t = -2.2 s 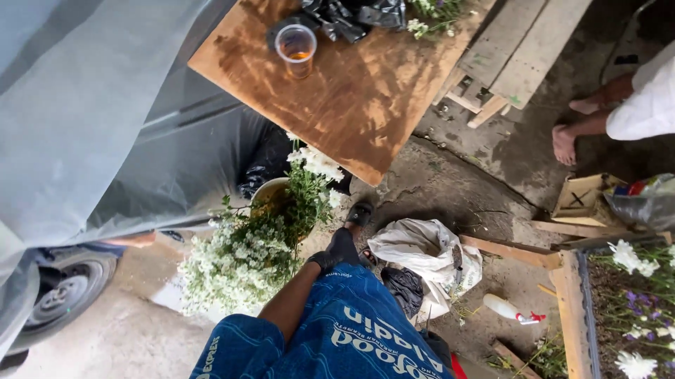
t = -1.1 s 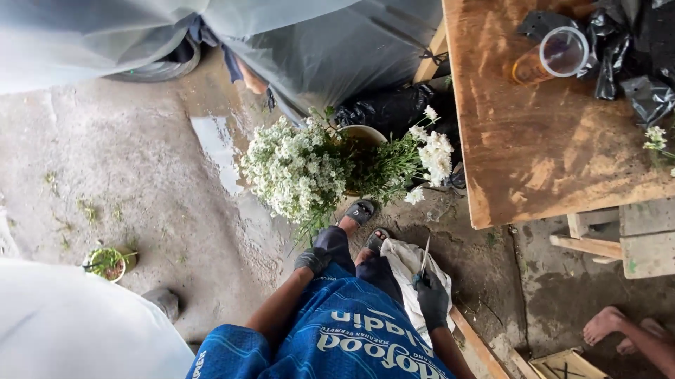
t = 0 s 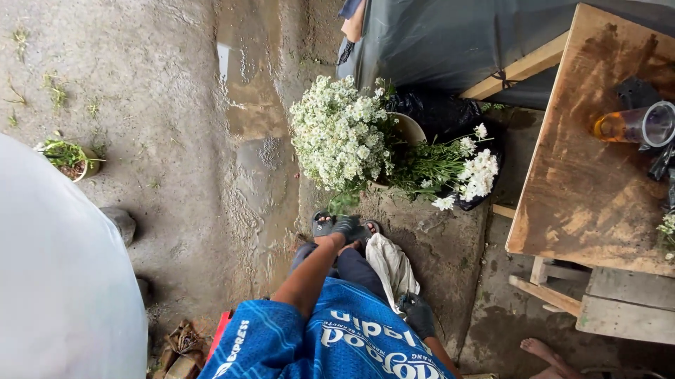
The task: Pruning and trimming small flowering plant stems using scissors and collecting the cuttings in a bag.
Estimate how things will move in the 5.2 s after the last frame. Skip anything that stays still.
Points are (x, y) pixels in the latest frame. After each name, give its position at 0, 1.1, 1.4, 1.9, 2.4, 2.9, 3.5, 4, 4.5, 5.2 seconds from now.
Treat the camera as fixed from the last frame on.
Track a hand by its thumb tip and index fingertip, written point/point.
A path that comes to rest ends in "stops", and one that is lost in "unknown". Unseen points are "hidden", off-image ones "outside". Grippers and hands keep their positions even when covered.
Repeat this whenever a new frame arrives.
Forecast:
scissors with blue handles: (405, 297) (436, 304) (445, 305) (457, 302) (450, 290) (415, 237) (345, 233) (339, 257) (340, 251) (340, 250)
left hand: (368, 227)/(365, 218) (321, 189)/(307, 189) (351, 195)/(337, 196) (368, 208)/(356, 209) (343, 219)/(348, 206) (424, 233)/(422, 237) (361, 219)/(363, 223) (351, 250)/(352, 250) (351, 245)/(353, 243) (352, 242)/(349, 239)
right hand: (403, 304)/(404, 293) (413, 332)/(410, 329) (439, 311)/(436, 315) (452, 306)/(449, 307) (447, 299)/(442, 298) (419, 255)/(422, 242) (413, 185)/(410, 179) (381, 148)/(376, 141) (403, 146)/(399, 141) (403, 140)/(402, 135)

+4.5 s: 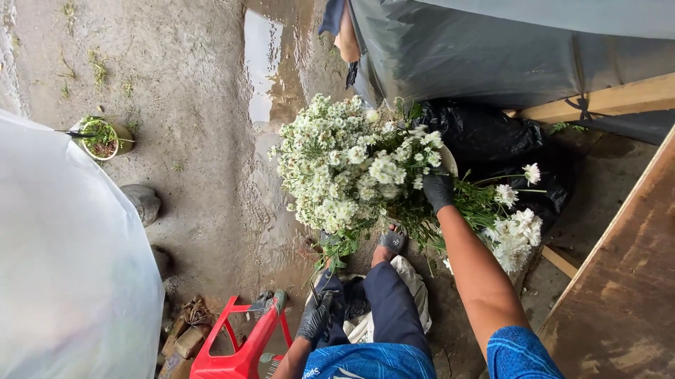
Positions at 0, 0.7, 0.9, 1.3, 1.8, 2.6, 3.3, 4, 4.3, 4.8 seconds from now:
scissors with blue handles: (316, 298) (315, 298) (314, 298) (349, 258) (399, 182) (379, 191) (361, 200) (372, 231) (374, 235) (355, 229)
long yellowish stem with white flowers: (420, 184) (431, 176) (428, 178) (432, 182) (418, 193) (400, 188) (454, 186) (462, 198) (460, 197) (517, 178)
left hand: (330, 294)/(334, 289) (330, 292)/(332, 284) (329, 293)/(332, 286) (365, 249)/(376, 242) (418, 188)/(407, 179) (375, 191)/(373, 187) (384, 202)/(376, 190) (379, 236)/(374, 225) (379, 240)/(376, 229) (371, 229)/(370, 224)
right hand: (427, 173)/(424, 165) (427, 166)/(429, 159) (432, 172)/(429, 175) (429, 179)/(434, 178) (413, 184)/(425, 181) (398, 187)/(407, 176) (432, 178)/(448, 175) (445, 191)/(464, 181) (449, 191)/(473, 182) (495, 174)/(530, 167)

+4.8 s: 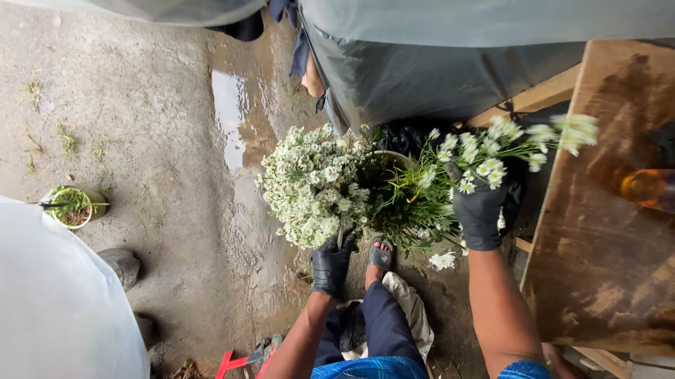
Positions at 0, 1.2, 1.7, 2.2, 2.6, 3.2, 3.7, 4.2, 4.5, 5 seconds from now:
scissors with blue handles: (341, 239) (397, 250) (387, 247) (384, 248) (386, 270) (355, 236) (354, 222) (351, 221) (362, 241) (458, 287)
long yellowish stem with white flowers: (464, 168) (572, 124) (611, 157) (472, 150) (516, 198) (586, 162) (596, 159) (596, 165) (633, 191) outside
leafy green stem with white flowers: hidden (537, 142) (564, 167) (455, 159) (495, 205) (434, 135) (411, 124) (415, 120) (449, 138) (655, 245)
left hand: (355, 236)/(353, 232) (420, 287)/(414, 271) (424, 277)/(416, 260) (432, 269)/(420, 265) (448, 302)/(432, 294) (396, 247)/(391, 243) (394, 235)/(388, 229) (392, 235)/(382, 227) (411, 257)/(400, 251) (487, 319)/(477, 312)
right hand: (447, 169)/(472, 158) outside outside (456, 290)/(456, 263) (427, 307)/(428, 312) (471, 245)/(463, 244) (479, 246)/(471, 243) (474, 255)/(465, 256) (482, 282)/(475, 280) outside

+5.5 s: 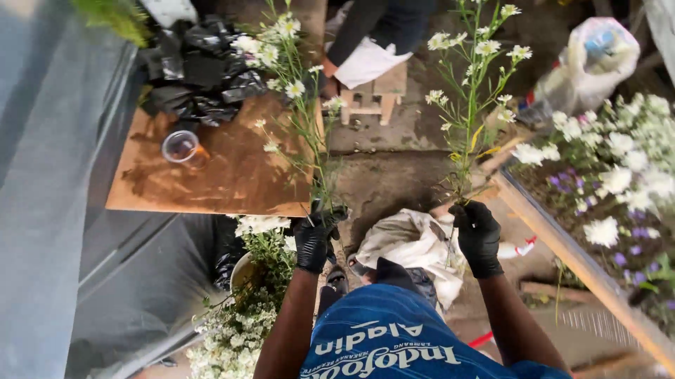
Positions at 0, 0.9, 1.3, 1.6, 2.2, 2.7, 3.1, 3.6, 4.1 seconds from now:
scissors with blue handles: (311, 221) (382, 244) (427, 251) (444, 247) (437, 212) (445, 242) (440, 239) (441, 235) (446, 235)
long yellowish stem with white flowers: (469, 132) (491, 313) (497, 323) (510, 336) (487, 309) (500, 312) (492, 298) (489, 278) (481, 279)
leafy green stem with white flowers: (314, 153) (441, 201) (492, 241) (510, 278) (485, 252) (482, 273) (483, 260) (474, 249) (478, 247)
left hand: (339, 220)/(338, 224) (404, 257)/(400, 257) (449, 271)/(443, 265) (455, 271)/(456, 266) (439, 228)/(440, 226) (454, 258)/(448, 256) (447, 254)/(442, 252) (445, 249)/(442, 247) (452, 249)/(449, 247)
right hand: (456, 207)/(458, 210) (466, 358)/(467, 364) (467, 362)/(465, 368) (460, 370)/(456, 374) (434, 331)/(427, 334) (462, 324)/(457, 329) (465, 311)/(460, 315) (469, 288)/(466, 290) (445, 255)/(445, 256)

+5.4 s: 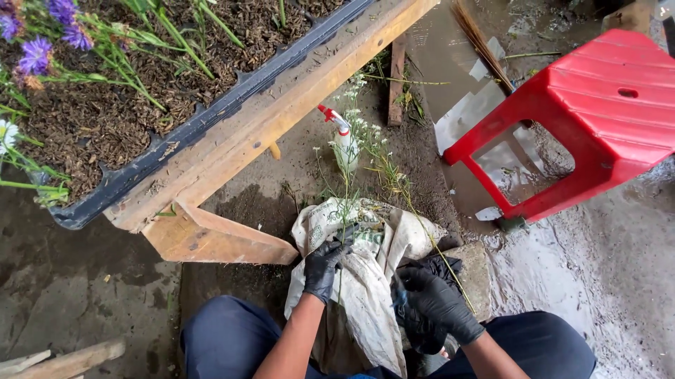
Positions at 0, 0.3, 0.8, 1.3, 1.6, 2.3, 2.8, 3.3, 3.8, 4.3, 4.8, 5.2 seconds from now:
scissors with blue handles: (400, 292) (409, 251) (406, 242) (399, 260) (385, 247) (380, 240) (375, 239) (377, 242) (371, 234) (363, 237) (361, 242) (363, 243)
leafy green stem with white flowers: (347, 189) (370, 194) (375, 198) (364, 198) (368, 202) (373, 201) (372, 198) (369, 201) (373, 200) (363, 207) stops
left hand: (349, 245)/(347, 239) (363, 253)/(363, 249) (364, 261)/(363, 257) (359, 260)/(357, 258) (359, 264)/(357, 258) (360, 268)/(358, 261) (358, 269)/(357, 262) (352, 269)/(348, 266) (356, 272)/(355, 264) (361, 285)/(359, 280) (362, 175)/(351, 174) (360, 176)/(351, 173)
right hand: (396, 289)/(393, 283) (400, 255)/(401, 239) (401, 244)/(400, 227) (392, 265)/(392, 244) (381, 251)/(383, 235) (377, 241)/(378, 229) (378, 243)/(380, 228) (373, 244)/(373, 245) (372, 239)/(372, 228) (363, 238)/(364, 229) (364, 247)/(365, 240) (365, 249)/(366, 241)

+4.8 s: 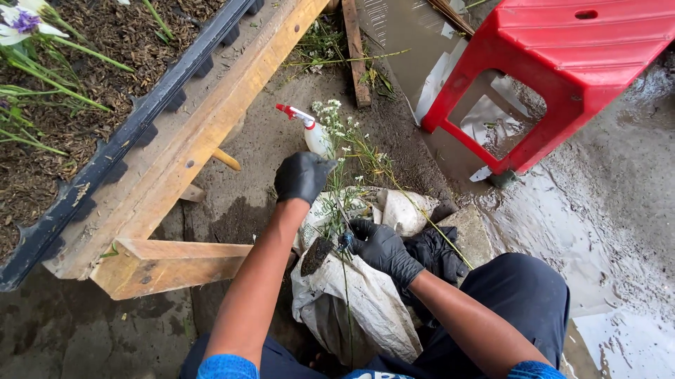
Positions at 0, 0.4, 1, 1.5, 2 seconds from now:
scissors with blue handles: (346, 233) (348, 234) (348, 234) (348, 235) (368, 266)
leafy green stem with white flowers: (337, 202) (339, 199) (338, 199) (340, 195) (350, 231)
left hand: (333, 166)/(323, 168) (334, 167)/(326, 165) (324, 166)/(324, 166) (323, 165)/(321, 165) (315, 143)/(312, 143)
right hand: (349, 238)/(349, 231) (351, 239)/(351, 231) (351, 239)/(352, 236) (352, 243)/(355, 240) (371, 274)/(369, 267)

